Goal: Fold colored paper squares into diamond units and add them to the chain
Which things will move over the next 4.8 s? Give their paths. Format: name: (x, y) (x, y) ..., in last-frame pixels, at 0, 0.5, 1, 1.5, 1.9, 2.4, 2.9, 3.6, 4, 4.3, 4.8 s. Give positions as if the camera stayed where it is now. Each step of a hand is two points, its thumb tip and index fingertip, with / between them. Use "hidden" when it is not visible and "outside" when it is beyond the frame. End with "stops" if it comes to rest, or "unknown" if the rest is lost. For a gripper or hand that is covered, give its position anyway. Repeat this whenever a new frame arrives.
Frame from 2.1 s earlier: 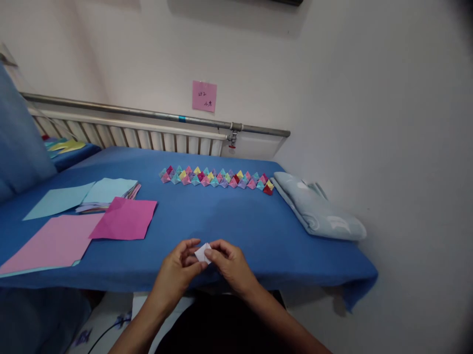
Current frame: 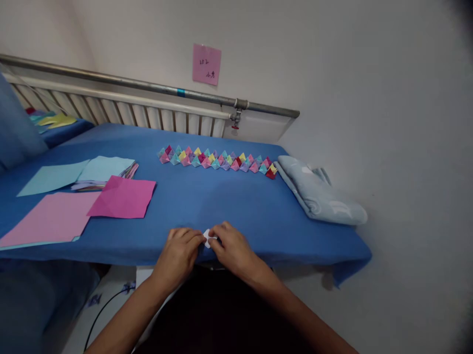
left hand: (196, 243)/(209, 240) (204, 245)/(208, 243) (206, 242)/(207, 240) (207, 239)/(206, 239) (204, 234)/(203, 239) (203, 232)/(201, 237) (202, 231)/(200, 237) (203, 232)/(193, 229) (204, 233)/(195, 231) (203, 235)/(193, 232) (201, 239)/(195, 234)
right hand: (213, 238)/(208, 238) (215, 245)/(207, 242) (214, 242)/(208, 241) (215, 239)/(213, 241) (215, 234)/(216, 240) (215, 233)/(218, 239) (215, 230)/(218, 237) (215, 231)/(220, 235) stops

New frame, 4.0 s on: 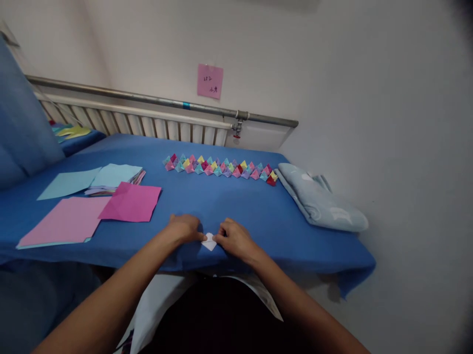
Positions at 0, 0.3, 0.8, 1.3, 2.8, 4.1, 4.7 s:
pale lilac folded paper unit: (210, 242) (209, 241) (209, 241) (208, 241) (211, 230) (209, 240) (209, 242)
left hand: (205, 236)/(196, 234) (204, 237)/(195, 235) (203, 242)/(197, 237) (206, 241)/(201, 233) (205, 229)/(208, 234) (204, 240)/(203, 248) (205, 237)/(202, 244)
right hand: (215, 234)/(220, 238) (211, 235)/(219, 237) (209, 237)/(218, 235) (206, 239)/(214, 238) (216, 233)/(210, 234) (215, 238)/(217, 244) (213, 237)/(219, 242)

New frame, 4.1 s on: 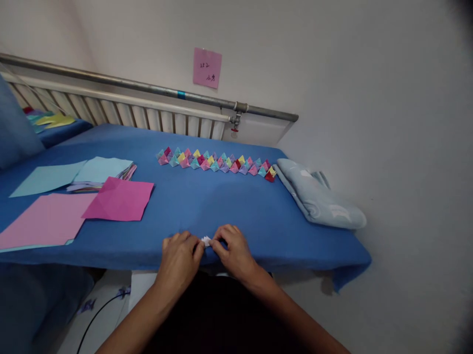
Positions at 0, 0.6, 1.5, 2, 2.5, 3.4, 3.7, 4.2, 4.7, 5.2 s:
pale lilac folded paper unit: (206, 241) (205, 242) (207, 241) (207, 244) (207, 244) (197, 235) (200, 240) stops
left hand: (201, 241)/(200, 249) (202, 238)/(198, 245) (204, 245)/(207, 243) (196, 259)/(207, 244) (199, 250)/(201, 231) (189, 240)/(191, 238) (192, 243)/(195, 240) (198, 238)/(192, 242) (191, 239)/(193, 234) (191, 232)/(192, 223)
right hand: (212, 238)/(214, 245) (210, 238)/(216, 242) (208, 238)/(215, 242) (212, 241)/(214, 241) (217, 246)/(214, 236) (220, 239)/(216, 239) (210, 236)/(204, 237) (213, 242)/(208, 247) (215, 245)/(204, 243) (209, 236)/(204, 244)

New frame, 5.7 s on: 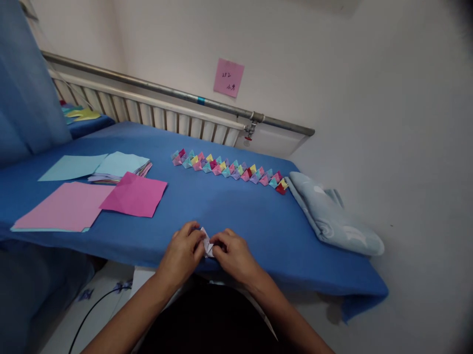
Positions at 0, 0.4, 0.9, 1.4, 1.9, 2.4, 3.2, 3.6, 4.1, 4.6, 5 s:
right hand: (215, 246)/(207, 243) (212, 246)/(205, 243) (211, 245)/(208, 246) (210, 243)/(202, 239) (211, 242)/(201, 240) (214, 255)/(205, 252) (218, 240)/(214, 242) (220, 246)/(208, 240) (225, 247)/(212, 239) (223, 247)/(209, 241) (227, 245)/(217, 243)

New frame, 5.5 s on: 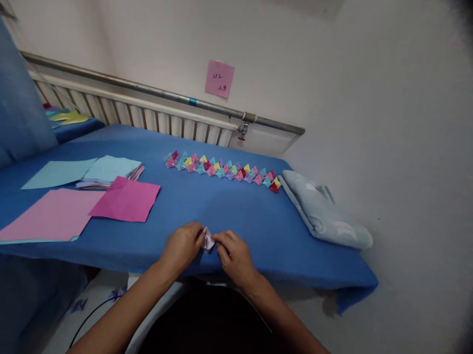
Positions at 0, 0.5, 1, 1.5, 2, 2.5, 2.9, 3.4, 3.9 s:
pale lilac folded paper unit: (208, 240) (208, 240) (208, 240) (206, 238) (206, 238) (206, 237) (207, 240) (210, 239) (221, 233)
left hand: (204, 230)/(204, 236) (203, 231)/(202, 238) (201, 231)/(203, 234) (197, 247)/(203, 242) (200, 248)/(205, 247) (198, 244)/(204, 242) (197, 241)/(200, 240) stops
right hand: (220, 243)/(209, 240) (210, 230)/(208, 234) (214, 231)/(210, 232) (215, 251)/(210, 248) (211, 253)/(206, 249) (210, 249)/(208, 249) (214, 250)/(210, 249) (217, 249)/(214, 248) (229, 241)/(227, 239)

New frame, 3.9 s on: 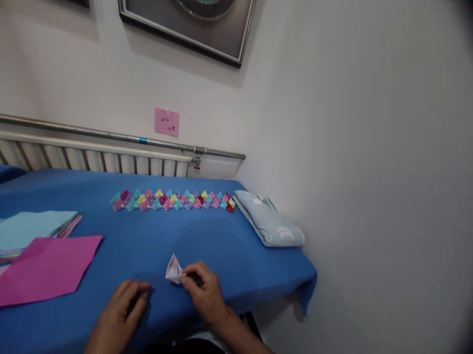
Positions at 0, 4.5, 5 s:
right hand: (183, 277)/(181, 275) (219, 204)/(216, 203) (219, 204)/(216, 204)

